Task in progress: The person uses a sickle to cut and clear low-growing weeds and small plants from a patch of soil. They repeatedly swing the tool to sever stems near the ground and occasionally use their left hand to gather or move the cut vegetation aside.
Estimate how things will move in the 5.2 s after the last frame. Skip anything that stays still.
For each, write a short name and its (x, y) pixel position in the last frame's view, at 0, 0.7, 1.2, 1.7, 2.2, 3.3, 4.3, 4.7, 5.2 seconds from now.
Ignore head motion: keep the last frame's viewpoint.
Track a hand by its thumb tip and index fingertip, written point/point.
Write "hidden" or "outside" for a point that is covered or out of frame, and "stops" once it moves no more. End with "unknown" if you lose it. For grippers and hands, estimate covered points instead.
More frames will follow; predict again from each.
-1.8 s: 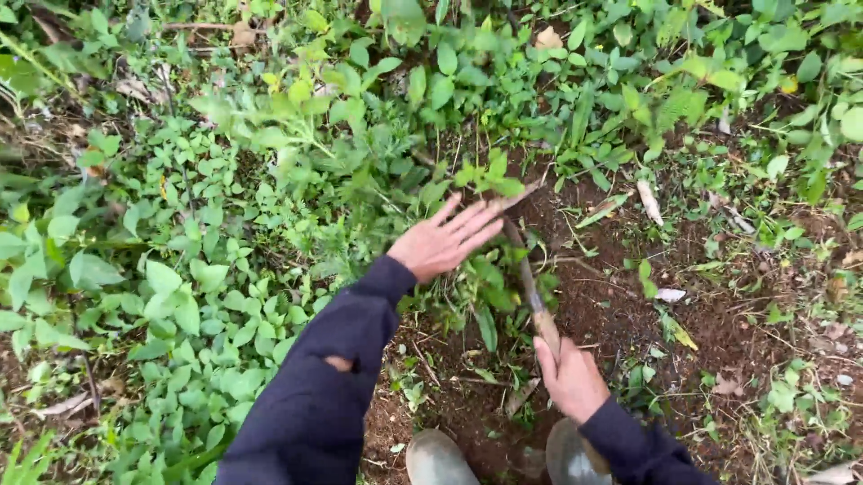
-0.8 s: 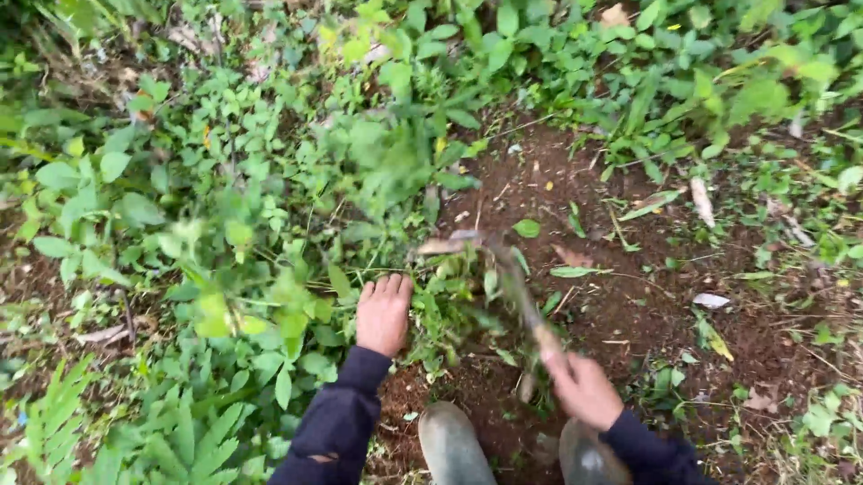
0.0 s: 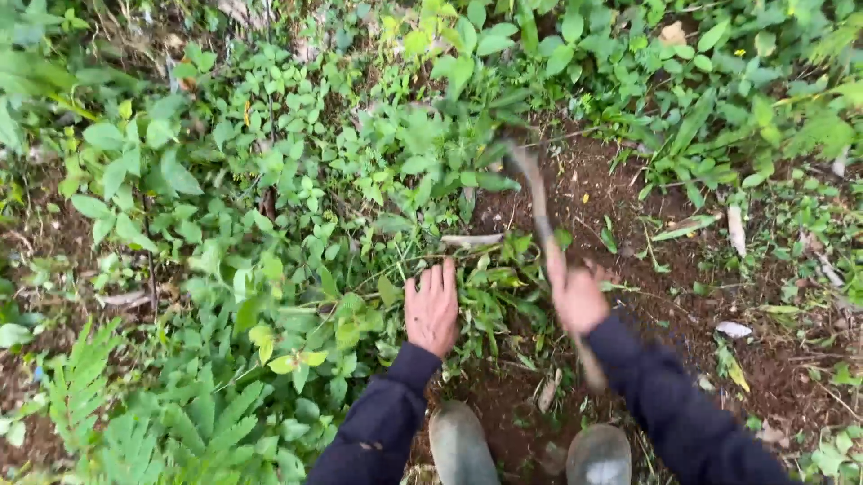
sickle with wooden handle: (546, 237) (553, 227) (536, 240) (523, 264) (509, 208) (532, 225) (560, 292) (555, 360) (525, 323)
bunch of cut green weeds: (438, 299) (435, 288) (437, 299) (432, 298) (427, 300) (440, 292) (433, 252) (445, 294) (406, 316)
left hand: (439, 306)/(447, 264) (440, 294)/(448, 257) (441, 295)/(449, 261) (435, 298)/(446, 264) (432, 301)/(444, 261) (451, 287)/(452, 261) (450, 270)/(480, 223) (442, 325)/(470, 284) (421, 323)/(437, 313)
right hand: (558, 265)/(553, 303) (557, 272)/(561, 292) (542, 268)/(543, 294) (533, 288)/(543, 314) (518, 241)/(530, 263) (532, 254)/(550, 274) (561, 304)/(576, 320) (562, 384)/(556, 359) (545, 353)/(561, 369)

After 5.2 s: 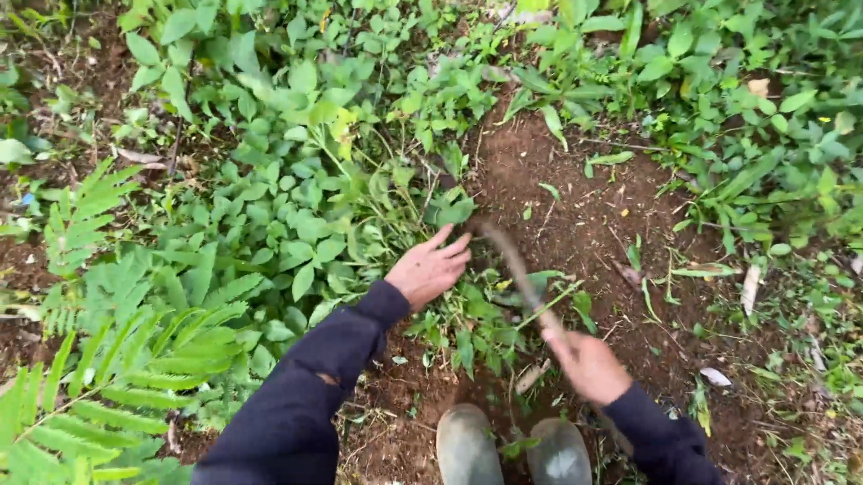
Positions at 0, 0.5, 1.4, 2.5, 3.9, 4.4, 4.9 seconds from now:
sickle with wooden handle: (538, 304) (543, 221) (522, 271) (534, 361) (519, 423) (525, 482) (565, 420)
bunch of cut green weeds: (425, 263) (406, 277) (403, 298) (411, 314) (400, 405) (402, 419) (386, 390)
left hand: (437, 274)/(455, 270) (420, 288)/(434, 268) (419, 310)/(435, 284) (412, 354)/(442, 284) (407, 419)/(427, 395) (420, 428)/(447, 377) (414, 420)/(413, 362)
right hand: (550, 336)/(557, 358) (551, 253)/(547, 285) (540, 311)/(542, 343) (558, 403)/(579, 421) (543, 478)/outside outside (586, 470)/(576, 482)

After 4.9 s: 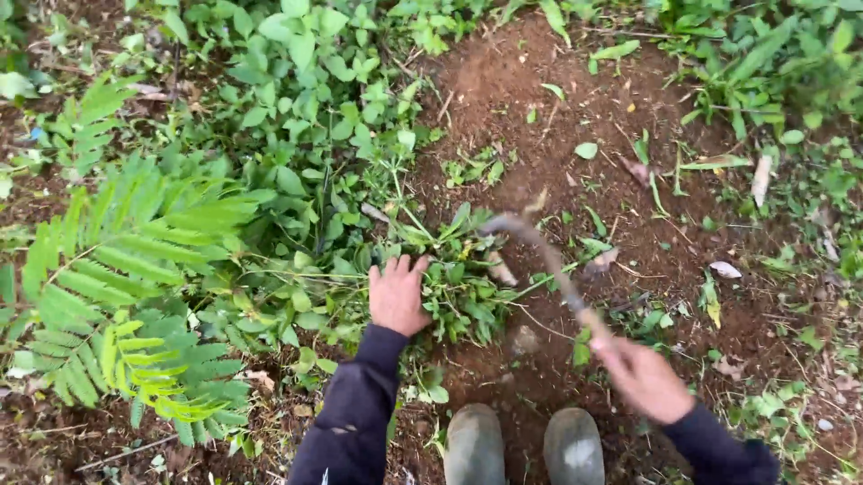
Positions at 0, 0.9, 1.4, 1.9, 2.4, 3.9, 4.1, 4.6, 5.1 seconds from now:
sickle with wooden handle: (574, 300) (534, 287) (563, 216) (532, 266) (515, 289) (468, 252) (419, 218) (443, 236) (450, 284)
bunch of cut green weeds: (398, 287) (392, 289) (397, 292) (403, 285) (399, 295) (366, 301) (362, 303) (362, 308) (358, 314)
left hand: (427, 315)/(422, 260) (402, 312)/(428, 264) (407, 311)/(430, 262) (414, 301)/(436, 254) (418, 305)/(433, 258) (388, 313)/(375, 277) (386, 312)/(375, 279) (386, 318)/(377, 288) (367, 317)/(377, 294)
right hand: (596, 340)/(586, 357) (548, 330)/(553, 341) (560, 256)/(561, 275) (535, 298)/(546, 317) (528, 313)/(528, 299) (489, 282)/(504, 306) (432, 239)/(444, 248) (461, 259)/(475, 295) (468, 310)/(483, 327)

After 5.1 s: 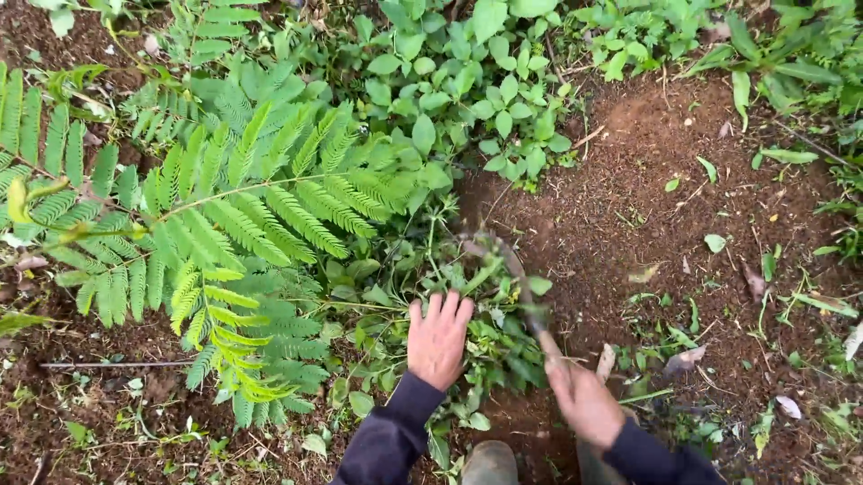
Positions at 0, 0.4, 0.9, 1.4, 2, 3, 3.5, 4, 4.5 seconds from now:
sickle with wooden handle: (537, 325) (522, 316) (543, 323) (512, 305) (511, 341) (536, 323) (511, 299) (496, 305) (487, 321)
bunch of cut green weeds: (434, 321) (426, 333) (419, 330) (420, 322) (419, 341) (409, 353) (406, 344) (408, 344) (411, 350)
left hand: (442, 327)/(462, 308) (436, 334)/(454, 316) (431, 344)/(446, 317) (425, 334)/(451, 286) (429, 348)/(445, 290) (410, 359)/(421, 312) (406, 358)/(427, 309) (401, 359)/(417, 306) (416, 347)/(416, 296)
right hand: (554, 362)/(556, 381) (541, 342)/(536, 350) (557, 370)/(551, 365) (532, 336)/(524, 344) (544, 392)/(537, 387) (547, 364)/(546, 373) (528, 339)/(530, 361) (509, 343)/(519, 367) (509, 353)/(519, 364)

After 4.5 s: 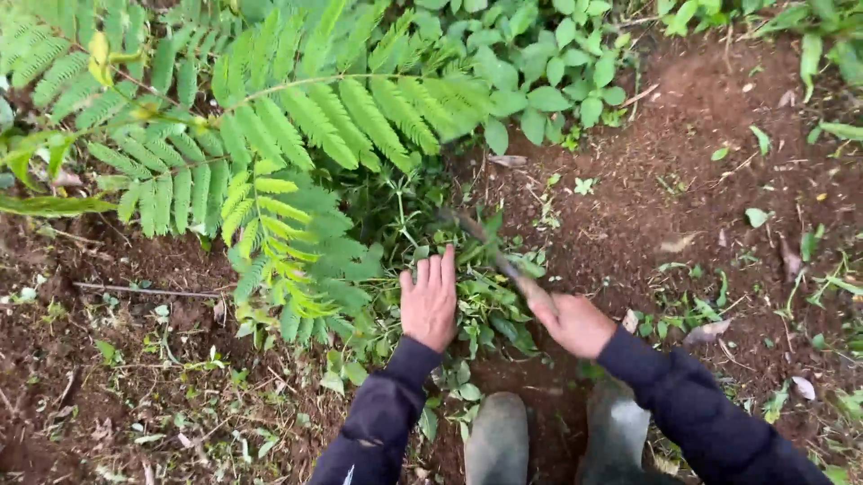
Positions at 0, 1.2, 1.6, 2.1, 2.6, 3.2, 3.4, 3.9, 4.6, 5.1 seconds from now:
sickle with wooden handle: (512, 273) (546, 305) (623, 224) (703, 164) (649, 208) (648, 199) (713, 209) (603, 218) (629, 172) (612, 193)
bunch of cut green weeds: (434, 296) (456, 299) (511, 195) (503, 188) (509, 190) (515, 183) (510, 188) (505, 189) (506, 182) (504, 179)
left hand: (439, 294)/(444, 243) (452, 304)/(477, 262) (521, 194)/(559, 150) (516, 187)/(540, 142) (519, 190)/(541, 143) (517, 178)/(548, 152) (518, 183)/(545, 163) (521, 180)/(540, 162) (508, 164)/(531, 143) (501, 166)/(528, 146)
right hand: (534, 305)/(540, 318) (582, 338)/(586, 362) (652, 268)/(655, 295) (694, 199)/(677, 236) (671, 225)/(672, 269) (660, 223)/(638, 257) (686, 237)/(645, 269) (622, 236)/(601, 274) (618, 191)/(595, 234) (608, 214)/(597, 250)

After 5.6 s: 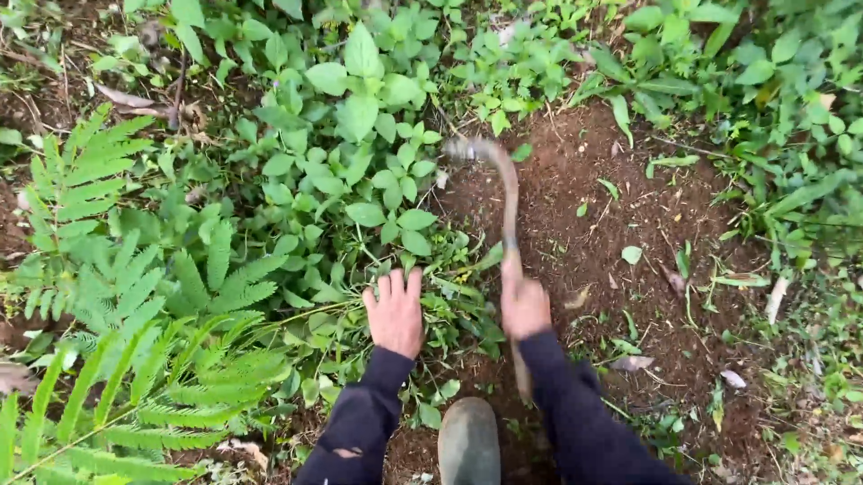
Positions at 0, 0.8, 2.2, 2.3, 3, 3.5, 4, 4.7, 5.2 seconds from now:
sickle with wooden handle: (510, 247) (498, 304) (490, 370) (481, 378) (451, 272) (470, 263) (462, 283) (419, 255) (464, 235)
bunch of cut green weeds: (402, 317) (396, 324) (398, 338) (385, 347) (367, 314) (373, 311) stops
left hand: (397, 303)/(413, 277) (397, 305)/(414, 279) (420, 325)/(448, 287) (404, 341)/(429, 300) (370, 313)/(381, 275) stops
right hand: (502, 277)/(497, 307) (499, 324)/(508, 350) (494, 390)/(489, 389) (485, 397)/(480, 396) (459, 302)/(461, 329) (467, 287)/(470, 309) (466, 305)/(471, 336) (426, 267)/(430, 289) (462, 260)/(468, 282)

